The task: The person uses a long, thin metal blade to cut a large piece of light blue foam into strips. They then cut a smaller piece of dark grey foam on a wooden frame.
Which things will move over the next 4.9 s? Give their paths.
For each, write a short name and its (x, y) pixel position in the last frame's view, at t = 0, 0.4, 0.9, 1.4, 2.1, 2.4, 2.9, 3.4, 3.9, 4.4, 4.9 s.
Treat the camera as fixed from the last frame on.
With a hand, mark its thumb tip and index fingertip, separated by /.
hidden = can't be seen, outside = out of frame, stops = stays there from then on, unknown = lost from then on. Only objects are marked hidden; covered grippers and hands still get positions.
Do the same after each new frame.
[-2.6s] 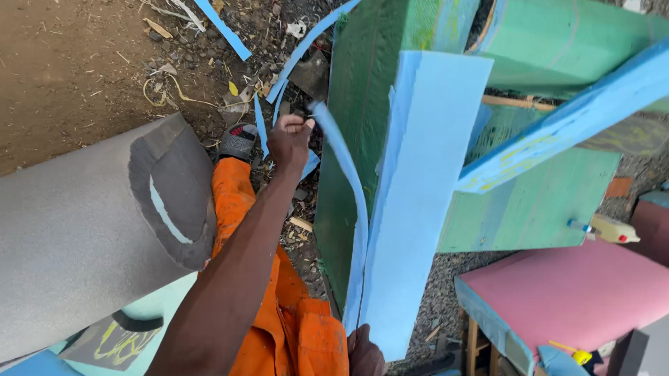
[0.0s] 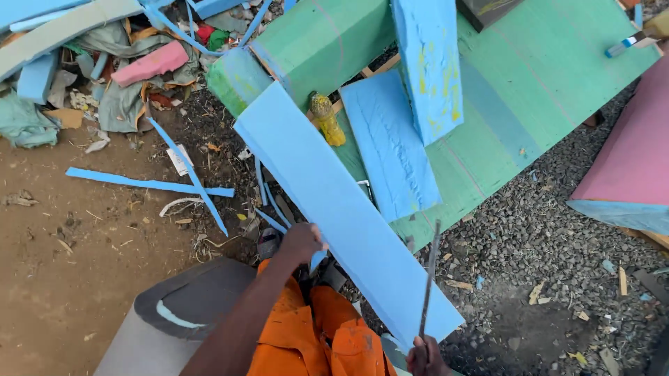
long thin metal blade: (430, 280) (423, 261) (425, 220) (461, 319) (434, 311) (451, 315) (418, 288) (395, 265) (386, 251) (406, 250) (399, 234)
long curling blue foam strip: hidden hidden hidden hidden hidden hidden (435, 286) (428, 272) (422, 276) (420, 272) (405, 250)
left hand: (327, 236)/(317, 240) (328, 223)/(318, 231) (328, 195)/(322, 200) (321, 206)/(318, 200) (444, 289)/(448, 291) (443, 295)/(446, 294) (427, 266)/(428, 265) (397, 220)/(397, 218) (392, 230)/(392, 229) (383, 225)/(384, 222) (375, 206)/(373, 204)
right hand: (414, 328)/(408, 338) (420, 315)/(411, 326) (414, 270)/(404, 284) (405, 320)/(393, 313) (396, 305)/(386, 291) (409, 303)/(398, 292) (385, 272)/(374, 262) (365, 249)/(351, 239) (358, 237)/(344, 225) (364, 232)/(351, 220) (353, 212)/(339, 202)

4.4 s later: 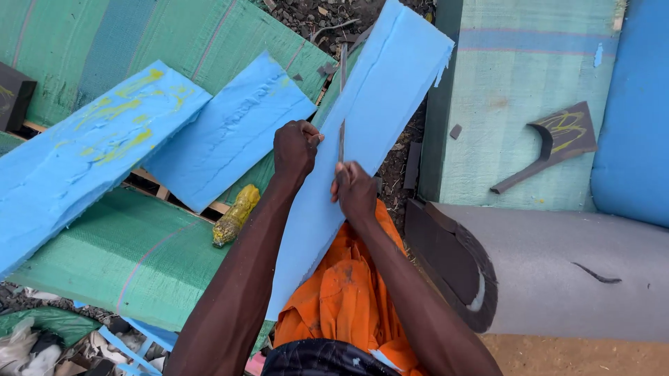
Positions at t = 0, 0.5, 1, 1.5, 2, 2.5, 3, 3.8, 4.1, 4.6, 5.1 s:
long thin metal blade: (342, 110) (327, 124) (306, 177) (291, 241) (279, 262) (278, 237) (260, 276) (240, 314) (241, 311) (241, 328) (238, 330)
long curling blue foam strip: (358, 73) (342, 97) (322, 123) (313, 147) (286, 197) (294, 194) (292, 195) (258, 194) (247, 198) (197, 200) (138, 212)
left hand: (322, 134)/(319, 136) (305, 151)/(304, 155) (296, 172)/(295, 173) (279, 188)/(277, 190) (250, 258)/(248, 259) (274, 229)/(266, 230) (270, 224)/(266, 227) (244, 220)/(242, 221) (228, 221)/(227, 223) (187, 230)/(188, 232) (120, 241)/(121, 243)
right hand: (340, 165)/(333, 184) (324, 183)/(319, 202) (301, 231)/(298, 251) (286, 282)/(282, 305) (274, 300)/(269, 316) (274, 274)/(269, 291) (251, 315)/(244, 332) (236, 351)/(233, 360) (233, 350)/(229, 360) (240, 375)/outside outside

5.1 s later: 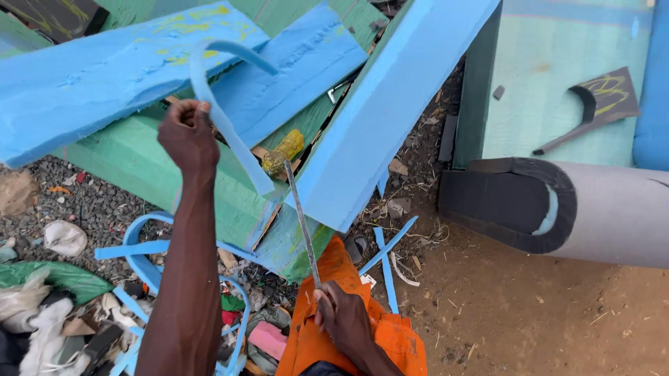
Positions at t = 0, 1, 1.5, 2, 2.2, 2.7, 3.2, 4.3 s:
long thin metal blade: (303, 225) (487, 127) (285, 165) (276, 145) (292, 141) (299, 121) (352, 57) outside
long curling blue foam strip: (207, 99) outside hidden hidden hidden hidden hidden hidden
left hand: (201, 99)/(201, 102) (398, 177)/(384, 150) (348, 174)/(327, 161) (344, 164)/(323, 156) (341, 168)/(312, 164) (354, 160)/(323, 152) (443, 61)/(413, 41) (471, 26)/outside
right hand: (316, 290)/(314, 297) (467, 210)/(459, 213) (349, 150)/(332, 148) (338, 142)/(332, 143) (353, 117)/(343, 118) (367, 96)/(356, 98) (414, 31)/(407, 33) outside

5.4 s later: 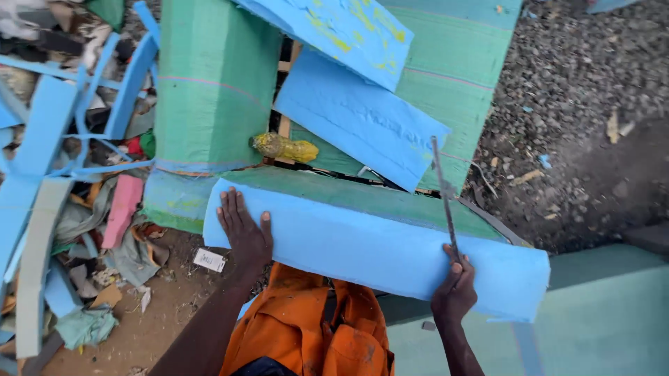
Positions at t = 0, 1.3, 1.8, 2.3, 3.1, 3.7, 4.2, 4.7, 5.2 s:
long thin metal blade: (444, 196) (496, 278) (498, 279) (509, 272) (510, 271) (511, 263) (488, 280) (457, 288) (459, 277)
left hand: (268, 212)/(241, 190) (324, 233)/(320, 230) (384, 253)/(378, 251) (486, 257)/(486, 253) (481, 237)/(483, 238) (472, 239)/(473, 236) (486, 249)/(480, 247) (489, 246)/(483, 245) (491, 241)/(487, 240)
right hand: (464, 266)/(455, 252) (447, 292)/(429, 289) (445, 295)/(428, 290) (455, 299)/(439, 292) (463, 311)/(446, 307) (467, 300)/(451, 296) (448, 316)/(431, 317) (420, 321)/(403, 317) (425, 307)/(407, 300)

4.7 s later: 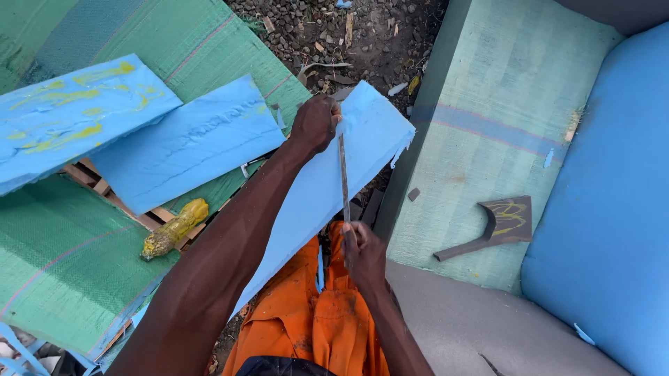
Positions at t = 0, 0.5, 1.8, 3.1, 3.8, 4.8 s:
long thin metal blade: (344, 172) (332, 166) (292, 194) (287, 180) (282, 189) (256, 244)
short blue foam sliver: (341, 118) (336, 119) (318, 124) (213, 132) stops
left hand: (340, 117)/(336, 120) (334, 113)/(330, 116) (312, 95)/(305, 100) (281, 176)/(278, 178) (280, 182)/(276, 187) (272, 177)/(270, 181)
right hand: (349, 222)/(339, 233) (336, 212)/(325, 223) (296, 239)/(295, 252) (287, 240)/(280, 251) (273, 248)/(262, 257) (249, 289)/(238, 303)

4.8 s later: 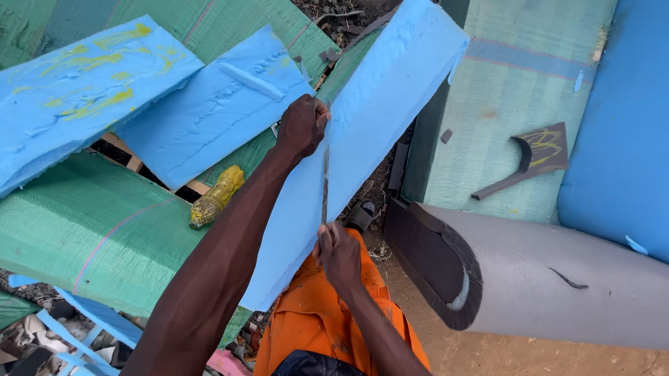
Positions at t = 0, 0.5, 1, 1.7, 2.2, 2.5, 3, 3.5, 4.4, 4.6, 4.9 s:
long thin metal blade: (325, 180) (317, 201) (313, 210) (302, 195) (291, 219) (291, 222) (271, 205) (270, 206) (265, 245) (264, 249) (265, 282)
thin blue foam shaving: (329, 127) (323, 128) (317, 133) (314, 143) (297, 160) (289, 175) (281, 150) (302, 172) (269, 183) stops
left hand: (327, 111)/(325, 116) (322, 108)/(322, 112) (321, 108)/(320, 109) (322, 105)/(320, 108) (308, 110)/(306, 115) (291, 133)/(288, 125) (267, 201)/(266, 195) (262, 198)/(268, 194) (264, 215)/(261, 211) (268, 219)/(258, 213) (264, 214)/(262, 215)
right hand: (326, 225)/(317, 241) (320, 251)/(313, 264) (315, 261)/(313, 274) (304, 228)/(303, 241) (301, 259)/(300, 270) (299, 259)/(297, 267) (291, 266)/(286, 282) (281, 271)/(280, 288) (279, 303)/(275, 321) (279, 302)/(275, 319) (270, 327)/(273, 344)

